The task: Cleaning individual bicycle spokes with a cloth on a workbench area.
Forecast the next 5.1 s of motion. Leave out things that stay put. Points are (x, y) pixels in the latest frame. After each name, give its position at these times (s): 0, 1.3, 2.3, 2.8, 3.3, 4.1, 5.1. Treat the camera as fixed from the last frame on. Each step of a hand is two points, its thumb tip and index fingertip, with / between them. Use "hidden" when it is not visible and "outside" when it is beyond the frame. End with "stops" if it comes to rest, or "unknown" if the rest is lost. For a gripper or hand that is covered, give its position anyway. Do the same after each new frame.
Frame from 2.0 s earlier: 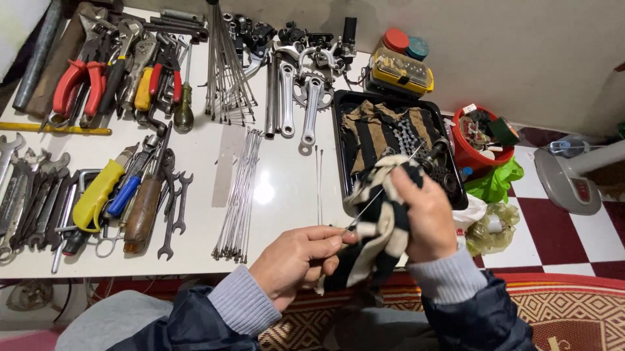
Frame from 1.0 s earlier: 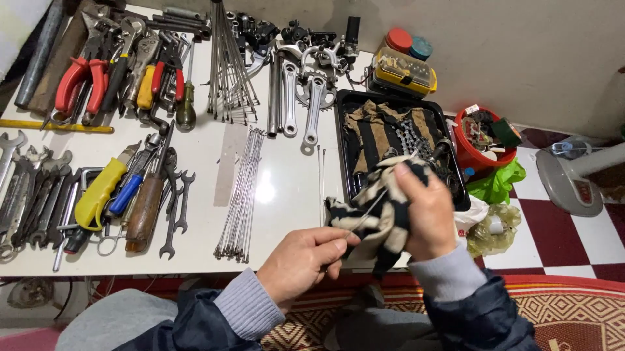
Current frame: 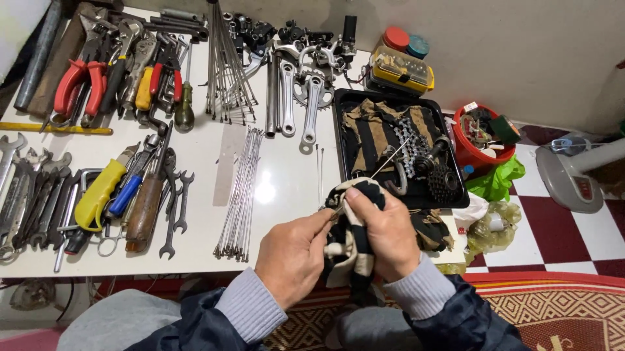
black and cream striped cloth: (352, 234) (389, 204) (402, 201) (404, 205) (373, 224) (365, 224) (353, 248)
thin steel bicycle spoke: (369, 178) (372, 201) (378, 200) (379, 201) (369, 207) (382, 188) (361, 182)
left hand: (323, 229)/(337, 216) (333, 240)/(351, 229) (331, 244)/(348, 236) (331, 246)/(339, 236) (335, 245)/(341, 235) (329, 224)/(327, 215) (340, 242)/(347, 234)
right hand: (355, 195)/(347, 199) (411, 159)/(402, 154) (438, 160)/(427, 154) (437, 162)/(431, 155) (387, 184)/(377, 175) (369, 201)/(365, 179) (357, 211)/(343, 203)

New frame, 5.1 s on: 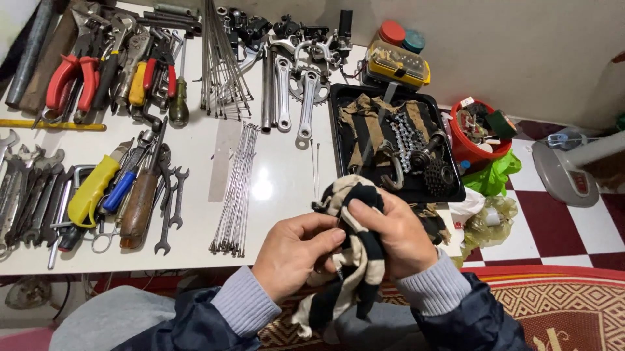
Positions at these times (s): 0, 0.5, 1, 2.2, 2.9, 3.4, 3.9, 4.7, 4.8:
black and cream striped cloth: (352, 244) (399, 201) (357, 230) (406, 203) (414, 202) (421, 190) (376, 224) (387, 198) (389, 203)
thin steel bicycle spoke: (359, 177) (380, 203) (368, 181) (374, 199) (370, 196) (375, 211) (369, 199) stops
left hand: (338, 238)/(346, 230) (340, 258)/(344, 252) (331, 239)/(338, 231) (342, 236)/(346, 238) (322, 227)/(321, 234) (338, 245)/(341, 252) (335, 235)/(338, 243) stops
right hand: (355, 207)/(342, 199) (428, 154)/(422, 149) (363, 194)/(356, 188) (433, 160)/(425, 150) (430, 168)/(419, 155) (435, 166)/(437, 142) (398, 181)/(389, 181) (413, 156)/(404, 146) (412, 160)/(406, 144)

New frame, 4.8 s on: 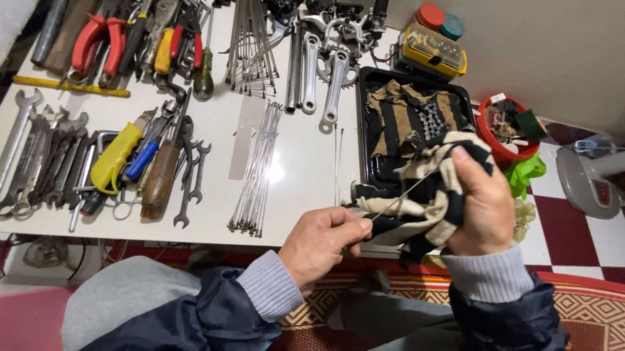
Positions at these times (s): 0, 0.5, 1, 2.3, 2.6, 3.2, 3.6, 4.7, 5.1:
black and cream striped cloth: (425, 197) (416, 210) (413, 212) (437, 196) (447, 208) (439, 211) (439, 210) (450, 215) (450, 218)
thin steel bicycle spoke: (403, 195) (404, 189) (442, 170) (401, 191) (311, 171) (260, 164) (262, 166) hidden hidden
left hand: (366, 227)/(366, 236) (361, 223)/(365, 232) (360, 228)/(374, 227) (342, 237)/(352, 233) (292, 222)/(298, 216) (246, 210)/(243, 207) (250, 205)/(237, 195) (329, 217)/(316, 229) (325, 215)/(315, 222)
right hand: (458, 155)/(452, 137) (437, 169)/(431, 149) (430, 184)/(425, 162) (488, 149)/(477, 137) (493, 162)/(485, 155) (478, 167)/(465, 157) (476, 170)/(468, 161) (486, 174)/(476, 161) (484, 180)/(479, 169)

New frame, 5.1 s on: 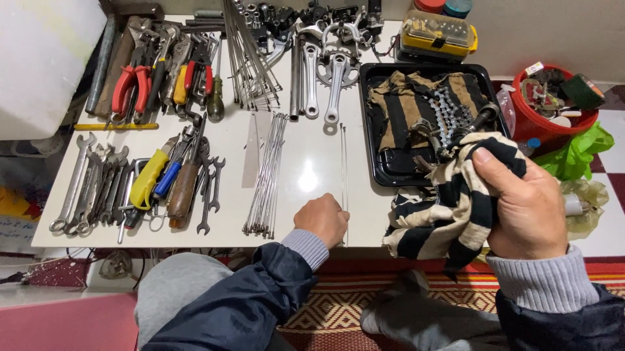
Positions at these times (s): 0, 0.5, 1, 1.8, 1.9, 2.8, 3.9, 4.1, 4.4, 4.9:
black and cream striped cloth: (454, 203) (450, 207) (452, 205) (418, 205) (435, 193) (450, 186) (421, 191) (390, 214) (433, 188) (396, 215)
thin steel bicycle spoke: (343, 182) (343, 181) (356, 169) (409, 195) (415, 204) (421, 193) (403, 180) (401, 165) (407, 180) (407, 158)
left hand: (341, 215)/(334, 222) (337, 213)/(326, 222) (350, 214)/(354, 206) (383, 237)/(389, 228) (385, 248)/(393, 240) (381, 241)/(387, 234) (372, 218)/(377, 210) (368, 209)/(372, 203) (373, 222)/(380, 213) (368, 211)/(377, 206)
right hand: (483, 158)/(478, 148) (479, 162)/(472, 159) (486, 157)/(474, 154) (419, 164)/(415, 161) (449, 144)/(444, 140) (473, 137)/(467, 131) (447, 150)/(440, 135) (390, 188)/(381, 182) (460, 136)/(453, 123) (394, 184)/(386, 174)

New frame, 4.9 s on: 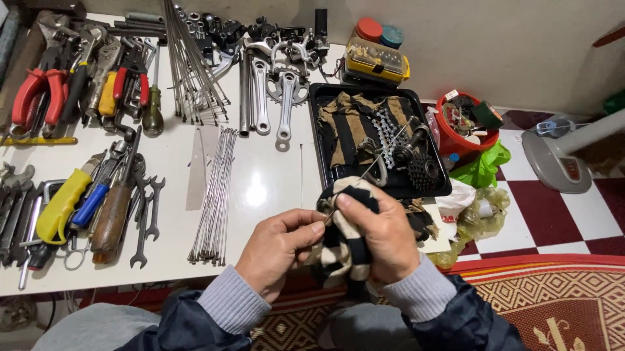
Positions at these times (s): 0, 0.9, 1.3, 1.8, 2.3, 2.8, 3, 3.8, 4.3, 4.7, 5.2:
black and cream striped cloth: (347, 232) (363, 214) (363, 214) (384, 203) (384, 208) (386, 204) (386, 204) (380, 204) (385, 200) (386, 201) (339, 226)
thin steel bicycle spoke: (357, 179) (359, 197) (358, 197) (359, 207) (356, 197) (366, 204) (363, 204) (358, 200) (359, 198) (367, 203) (352, 187)
left hand: (319, 230)/(328, 223) (326, 239)/(329, 229) (325, 237)/(327, 228) (327, 245)/(333, 236) (319, 241)/(327, 235) (326, 254)/(331, 247) (320, 249)/(322, 246) (313, 244)/(315, 242) (315, 244)/(318, 238) (330, 253)/(334, 253) (324, 230)/(322, 224)
right hand: (343, 202)/(335, 193) (377, 173)/(370, 161) (374, 178)/(369, 164) (411, 155)/(403, 148) (422, 158)/(404, 152) (418, 156)/(409, 146) (415, 156)/(409, 148) (409, 157)/(402, 149) (420, 153)/(408, 142) (423, 154)/(411, 144) (339, 190)/(341, 183)

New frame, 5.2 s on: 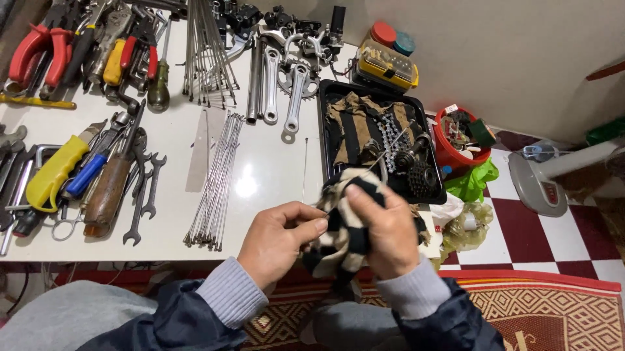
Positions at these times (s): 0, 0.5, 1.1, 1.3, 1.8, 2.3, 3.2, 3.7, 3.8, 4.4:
black and cream striped cloth: (344, 222) (377, 205) (373, 200) (348, 206) (365, 203) (373, 205) (370, 206) (356, 201) (355, 199) (406, 201)
thin steel bicycle spoke: (357, 185) (360, 180) (356, 196) (357, 186) (354, 199) (356, 204) (354, 201) (351, 196) (352, 195) (347, 195)
left hand: (326, 225)/(323, 219) (324, 228)/(333, 220) (320, 237)/(328, 231) (316, 231)/(324, 226) (318, 235)/(329, 232) (320, 237)/(335, 235) (316, 230)/(329, 235) (313, 231)/(328, 230) (312, 229)/(329, 231) (305, 227)/(319, 229)
right hand: (348, 187)/(349, 180) (381, 184)/(383, 169) (376, 179)/(369, 163) (339, 207)/(338, 196) (370, 191)/(365, 180) (390, 175)/(384, 169) (393, 172)/(380, 169) (349, 211)/(340, 198) (351, 206)/(347, 199) (432, 173)/(436, 148)

